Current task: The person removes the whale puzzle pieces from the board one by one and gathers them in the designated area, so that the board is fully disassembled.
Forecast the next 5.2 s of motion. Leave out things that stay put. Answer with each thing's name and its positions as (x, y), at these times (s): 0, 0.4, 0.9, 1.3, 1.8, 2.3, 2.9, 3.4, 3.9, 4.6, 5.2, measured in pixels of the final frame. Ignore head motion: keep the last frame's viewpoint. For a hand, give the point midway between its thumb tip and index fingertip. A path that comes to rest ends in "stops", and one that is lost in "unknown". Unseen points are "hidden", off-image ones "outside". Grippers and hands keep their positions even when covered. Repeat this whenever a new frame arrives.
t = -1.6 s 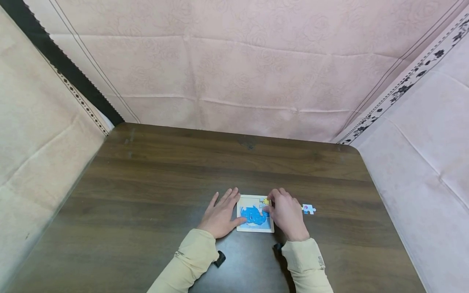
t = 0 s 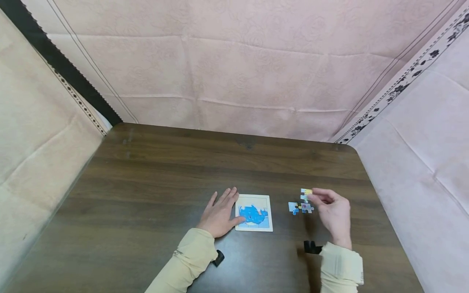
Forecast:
yellow and light blue corner puzzle piece: (306, 194) (324, 203) (321, 207) stops
right hand: (307, 194) (326, 205) (323, 207) (322, 208) (322, 208) (322, 208) (324, 205) (314, 199) (285, 199) (251, 206) (243, 211)

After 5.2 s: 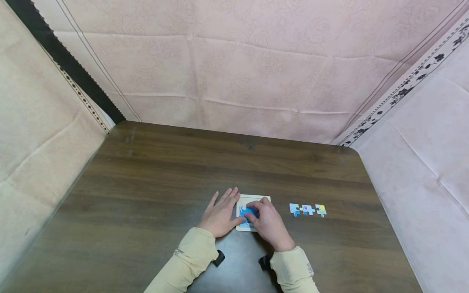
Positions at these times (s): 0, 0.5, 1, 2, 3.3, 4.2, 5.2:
blue and white edge puzzle piece: (244, 212) (244, 212) (244, 212) (245, 212) (245, 211) (245, 213) (254, 211)
right hand: (244, 211) (244, 213) (244, 213) (244, 212) (244, 211) (245, 213) (258, 207)

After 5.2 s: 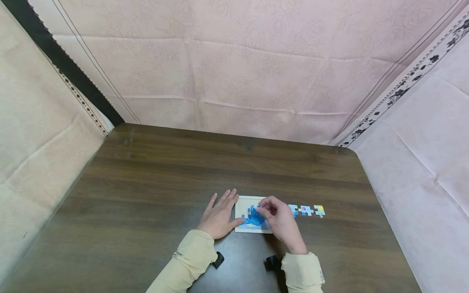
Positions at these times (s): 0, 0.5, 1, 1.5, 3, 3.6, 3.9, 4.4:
blue and white edge puzzle piece: (253, 212) (285, 214) (296, 224) stops
right hand: (256, 208) (286, 212) (297, 221) (297, 223) (298, 227) (297, 224) (296, 218) (272, 210)

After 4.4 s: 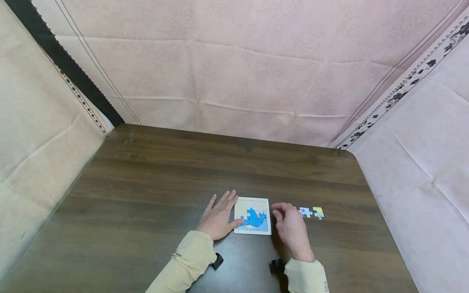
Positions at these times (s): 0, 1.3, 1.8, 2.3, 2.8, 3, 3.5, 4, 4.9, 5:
right hand: (271, 211) (251, 213) (249, 213) (250, 214) (250, 214) (250, 214) (250, 214) (250, 213) (253, 212) (254, 211)

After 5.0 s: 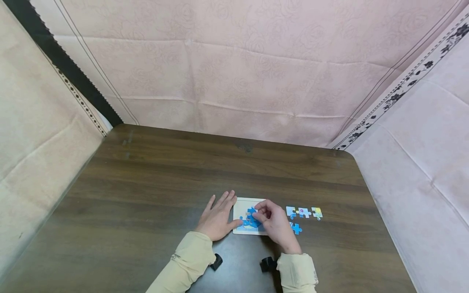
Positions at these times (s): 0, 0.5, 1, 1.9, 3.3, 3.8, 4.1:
blue center puzzle piece: (253, 213) (270, 212) (302, 219) (308, 228) hidden hidden hidden
right hand: (253, 212) (271, 211) (304, 216) (311, 227) (293, 228) (289, 230) (287, 230)

